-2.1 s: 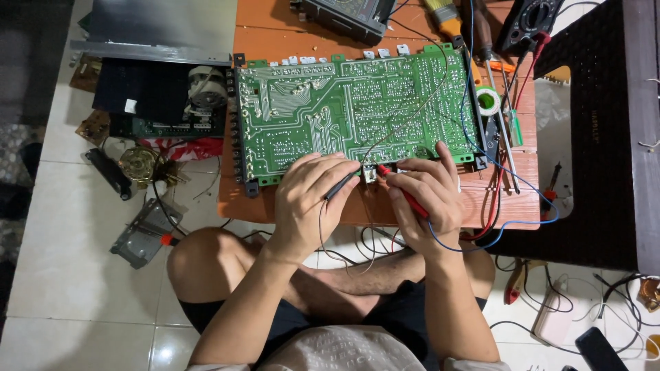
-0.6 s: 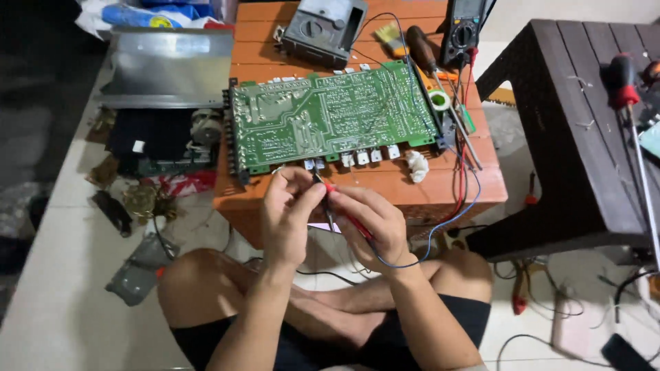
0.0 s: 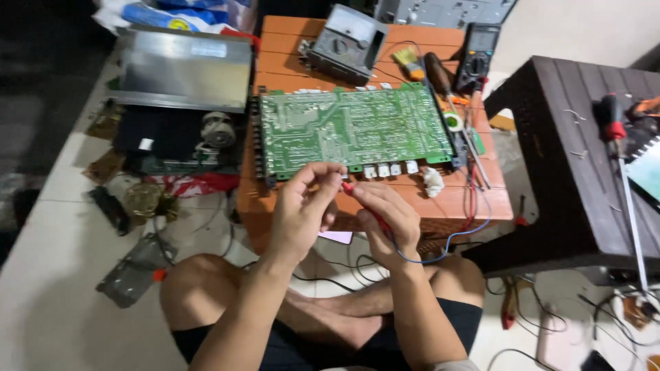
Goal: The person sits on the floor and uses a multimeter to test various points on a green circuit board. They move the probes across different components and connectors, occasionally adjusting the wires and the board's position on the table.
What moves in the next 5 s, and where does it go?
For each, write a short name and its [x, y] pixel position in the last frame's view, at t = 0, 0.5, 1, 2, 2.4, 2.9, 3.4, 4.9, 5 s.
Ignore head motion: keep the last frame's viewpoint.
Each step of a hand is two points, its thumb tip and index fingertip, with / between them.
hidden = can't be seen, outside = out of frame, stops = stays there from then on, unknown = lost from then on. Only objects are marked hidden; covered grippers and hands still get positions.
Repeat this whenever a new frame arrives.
red multimeter probe: [371, 211] [390, 199] [338, 205] [302, 198] [401, 245] [373, 236] [353, 234] [368, 235] [368, 225]
left hand: [335, 178]/[342, 170] [363, 167]/[365, 170] [301, 170]/[307, 176] [276, 175]/[276, 175] [401, 219]/[399, 222] [362, 218]/[365, 218] [338, 210]/[342, 208] [352, 209]/[355, 212] [364, 205]/[365, 213]
right hand: [360, 209]/[352, 190] [385, 221]/[390, 192] [465, 177]/[481, 155] [464, 191]/[474, 171] [394, 265]/[402, 230] [370, 247]/[374, 233] [368, 39]/[364, 33] [406, 163]/[409, 171] [390, 252]/[362, 235]

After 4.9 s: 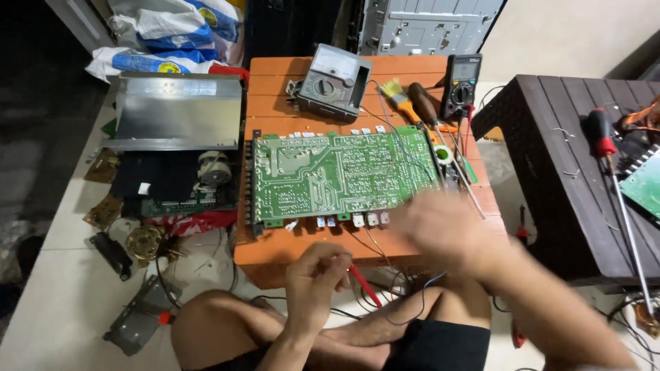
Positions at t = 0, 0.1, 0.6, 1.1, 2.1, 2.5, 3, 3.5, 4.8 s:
red multimeter probe: [364, 284] [362, 278] [394, 286] hidden hidden hidden hidden [448, 272] hidden
black multimeter probe: hidden hidden hidden [307, 332] outside [277, 280] [355, 282] [387, 277] [406, 275]
crumpled white tissue: [429, 221] [429, 221] [429, 221] [429, 221] [434, 218] [428, 219] [435, 232] [420, 256] [480, 344]
left hand: [347, 259]/[350, 261] [358, 254]/[359, 261] [382, 270]/[382, 264] [311, 350]/[313, 301] outside/[128, 356] [306, 268]/[285, 256] [388, 277]/[371, 272] [406, 265]/[409, 264] [439, 262]/[429, 263]
right hand: [396, 210]/[401, 215] [385, 311]/[357, 291] [401, 313]/[391, 307] [604, 258]/[572, 262] [444, 232]/[438, 218] [428, 229]/[432, 217] [439, 240]/[443, 236] [428, 261]/[431, 259] [489, 340]/[476, 338]

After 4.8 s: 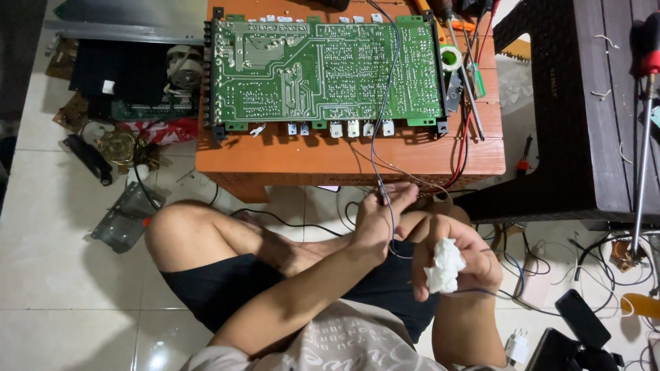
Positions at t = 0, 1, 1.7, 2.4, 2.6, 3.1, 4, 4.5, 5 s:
red multimeter probe: hidden hidden [379, 187] hidden hidden hidden [412, 150] [406, 159] [403, 158]
black multimeter probe: [384, 196] [358, 220] [352, 209] [346, 196] [349, 185] [334, 184] [336, 192] [345, 191] [349, 193]
crumpled white tissue: [444, 266] [369, 180] [352, 169] [382, 92] [384, 93] [354, 142] [387, 120] [379, 136] [376, 146]
left hand: [420, 184]/[411, 185] [371, 212]/[362, 223] [348, 222]/[345, 220] [376, 190]/[379, 199] [384, 179]/[383, 191] [361, 170]/[370, 194] [355, 170]/[367, 178] [363, 172]/[366, 187] [361, 172]/[361, 189]
right hand: [454, 263]/[440, 260] [378, 181]/[376, 183] [339, 180]/[340, 194] [391, 90]/[375, 114] [388, 97]/[368, 119] [360, 152]/[355, 175] [397, 131]/[379, 122] [387, 145]/[372, 126] [372, 155]/[361, 125]

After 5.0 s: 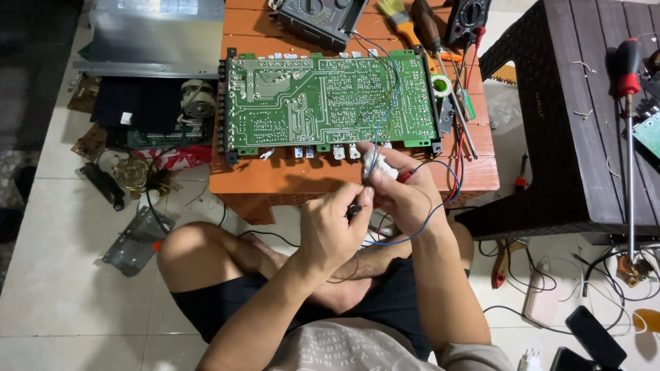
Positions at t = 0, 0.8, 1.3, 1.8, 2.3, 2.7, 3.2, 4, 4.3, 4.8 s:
red multimeter probe: [403, 176] hidden hidden hidden hidden hidden hidden [513, 114] [476, 119] [409, 144]
black multimeter probe: [354, 209] [345, 201] [344, 201] [349, 198] [343, 185] [324, 171] [314, 176] [279, 195] [292, 189] [333, 169]
crumpled white tissue: [377, 165] [367, 174] [361, 162] [369, 163] [370, 139] [418, 114] [447, 87] stops
left hand: [364, 189]/[365, 205] [363, 183]/[363, 204] [363, 187]/[360, 210] [360, 187]/[357, 205] [360, 168]/[365, 191] [344, 151]/[354, 169] outside [263, 195]/[296, 183] [319, 174]/[324, 153] [354, 157]/[349, 141]
right hand: [374, 174]/[363, 147] [378, 175]/[363, 162] [371, 171]/[361, 167] [362, 162]/[358, 173] [378, 134]/[366, 150] [418, 111]/[410, 132] [465, 45]/[454, 64] [566, 103]/[516, 98] [491, 120]/[472, 121] [413, 131]/[391, 122]

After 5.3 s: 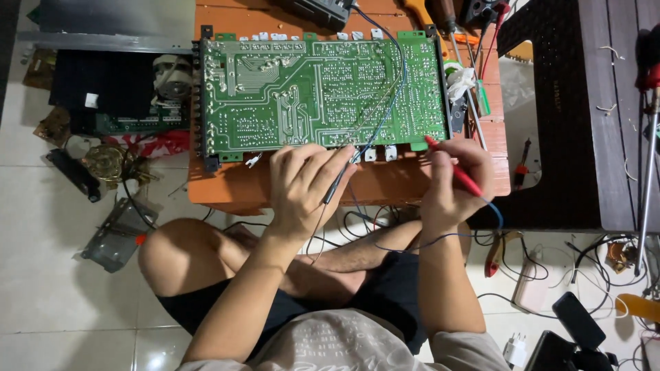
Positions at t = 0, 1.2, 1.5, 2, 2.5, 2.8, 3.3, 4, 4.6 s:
red multimeter probe: [457, 171] [397, 171] [398, 171] [401, 170] [395, 168] stops
right hand: [434, 148]/[438, 148] [375, 160]/[374, 153] [376, 159]/[375, 154] [380, 160]/[377, 152] [376, 161]/[373, 154] [376, 160]/[372, 154] [376, 157]/[372, 151] stops

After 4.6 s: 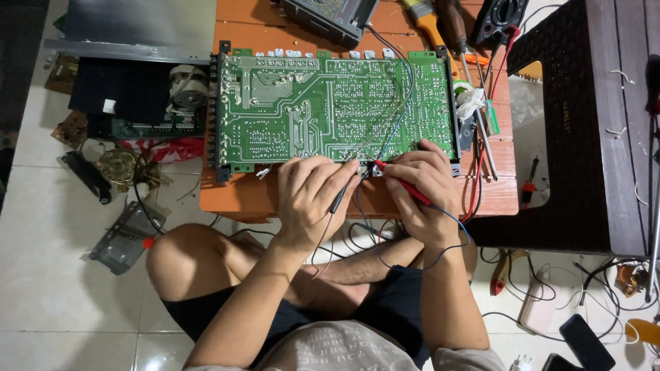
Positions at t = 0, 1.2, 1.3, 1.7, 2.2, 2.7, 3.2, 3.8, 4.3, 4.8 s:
red multimeter probe: [406, 185] [406, 184] [407, 183] [406, 185] [407, 184] [412, 184] [420, 185] [445, 185] [420, 187] [420, 189]
black multimeter probe: [340, 195] [340, 192] [341, 193] [341, 193] [342, 191] [341, 191] [358, 190] stops
left hand: [357, 176]/[357, 162] [359, 175]/[359, 163] [359, 175]/[359, 163] [360, 175]/[360, 163] [359, 175]/[361, 162] [361, 174]/[361, 162] [376, 176]/[379, 161] [383, 182]/[388, 166] [379, 178]/[381, 162] [378, 177]/[380, 161]
right hand: [388, 176]/[385, 168] [389, 174]/[384, 166] [389, 174]/[385, 166] [388, 174]/[384, 167] [389, 174]/[384, 168] [393, 171]/[389, 166] [401, 168]/[399, 166] [432, 174]/[426, 164] [405, 169]/[401, 168] [403, 173]/[399, 171]

